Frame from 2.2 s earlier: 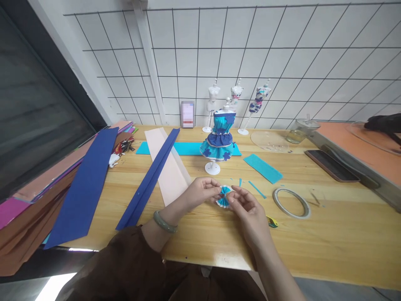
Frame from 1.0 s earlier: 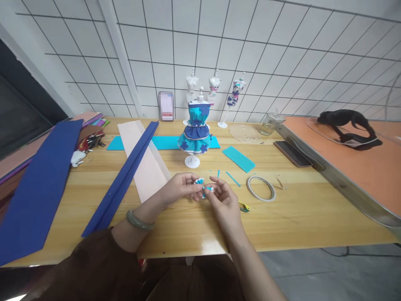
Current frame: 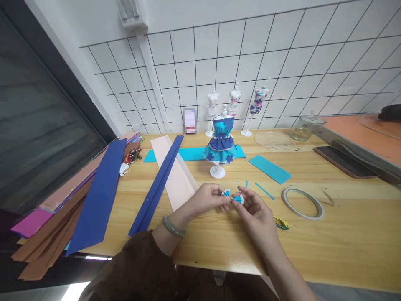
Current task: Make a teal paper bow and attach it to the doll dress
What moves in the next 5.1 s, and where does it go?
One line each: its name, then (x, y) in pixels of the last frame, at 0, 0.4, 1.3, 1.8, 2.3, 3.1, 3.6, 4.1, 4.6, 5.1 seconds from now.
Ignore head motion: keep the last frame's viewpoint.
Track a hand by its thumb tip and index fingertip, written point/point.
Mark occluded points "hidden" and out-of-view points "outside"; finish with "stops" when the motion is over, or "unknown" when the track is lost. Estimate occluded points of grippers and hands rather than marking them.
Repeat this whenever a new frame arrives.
right hand: (234, 201)/(239, 188) (235, 200)/(238, 189) (239, 198)/(243, 188) (240, 197)/(243, 186) (243, 196)/(243, 187) (241, 196)/(243, 186) (235, 200)/(238, 190) (235, 202)/(236, 189) (234, 201)/(234, 198) (236, 202)/(236, 195)

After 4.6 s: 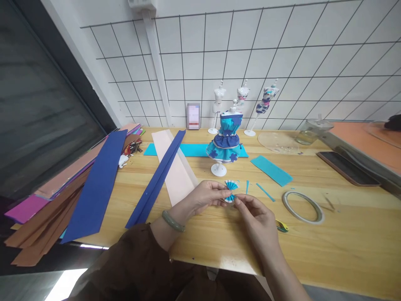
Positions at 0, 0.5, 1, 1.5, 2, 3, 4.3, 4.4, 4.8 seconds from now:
teal pleated paper bow: (231, 192) (230, 191) (230, 192) (230, 190) (228, 190) (237, 199) stops
left hand: (233, 193)/(233, 195) (232, 192)/(233, 194) (232, 192)/(231, 196) (231, 190)/(232, 194) (232, 190)/(230, 194) (241, 204)/(242, 203) (236, 198)/(234, 181) stops
right hand: (236, 200)/(235, 197) (237, 201)/(238, 194) (237, 202)/(234, 197) (236, 203)/(236, 192) (236, 203)/(231, 195) (244, 196)/(240, 198) (239, 198)/(238, 193) stops

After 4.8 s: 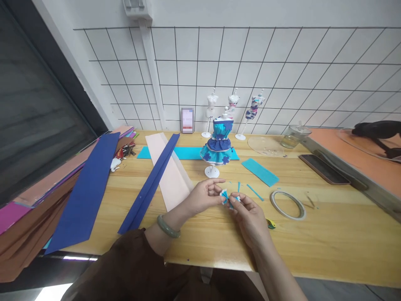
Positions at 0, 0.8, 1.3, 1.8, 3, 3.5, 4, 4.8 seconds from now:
left hand: (228, 200)/(226, 182) (229, 197)/(224, 178) (228, 200)/(223, 178) (226, 200)/(223, 179) (227, 206)/(227, 186) (226, 200)/(225, 188) (228, 201)/(225, 193) (226, 195)/(224, 196)

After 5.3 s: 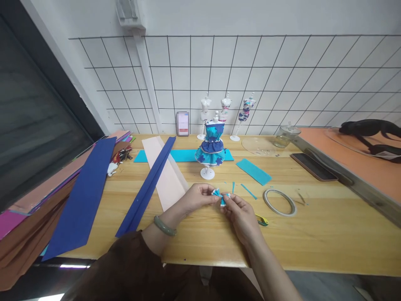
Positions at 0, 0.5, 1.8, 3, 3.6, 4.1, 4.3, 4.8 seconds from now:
teal pleated paper bow: (221, 196) (225, 196) (229, 155) (223, 150) (227, 147) (225, 145) stops
mini mannequin in blue and teal dress: (212, 145) (212, 145) (212, 145) (215, 147) (215, 149) (217, 150) stops
left hand: (222, 199)/(220, 197) (218, 190)/(216, 183) (217, 146)/(212, 131) (219, 144)/(211, 127) (219, 144)/(215, 132) (221, 146)/(218, 134) stops
right hand: (225, 197)/(222, 195) (227, 197)/(227, 196) (233, 156)/(232, 155) (228, 152)/(219, 138) (231, 148)/(226, 140) stops

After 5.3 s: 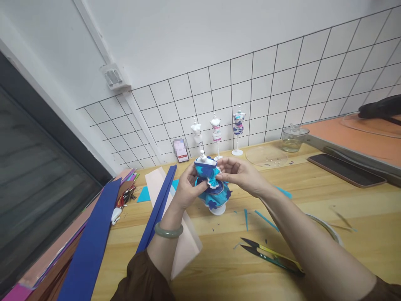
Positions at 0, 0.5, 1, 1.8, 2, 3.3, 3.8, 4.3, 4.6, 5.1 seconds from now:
right hand: (218, 177)/(216, 166) (215, 176)/(217, 175) (215, 174)/(213, 175) (214, 174)/(212, 175) (214, 174)/(212, 175) (214, 173)/(213, 176) (213, 173)/(212, 173) (214, 173)/(212, 178) (212, 175)/(213, 174) (213, 174)/(214, 169)

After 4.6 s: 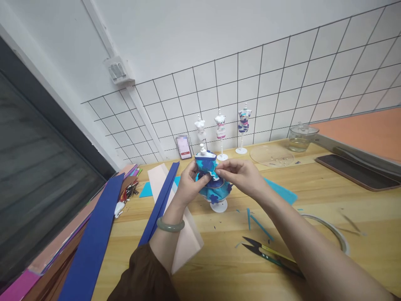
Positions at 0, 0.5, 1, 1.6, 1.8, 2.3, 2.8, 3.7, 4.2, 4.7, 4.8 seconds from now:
right hand: (216, 173)/(217, 172) (217, 172)/(218, 167) (219, 169)/(220, 163) (220, 169)/(219, 161) (218, 171)/(217, 161) (220, 169)/(217, 156) (223, 164)/(220, 155) (220, 166)/(218, 157) (217, 172)/(217, 155) (220, 168)/(220, 155) (219, 168)/(220, 155)

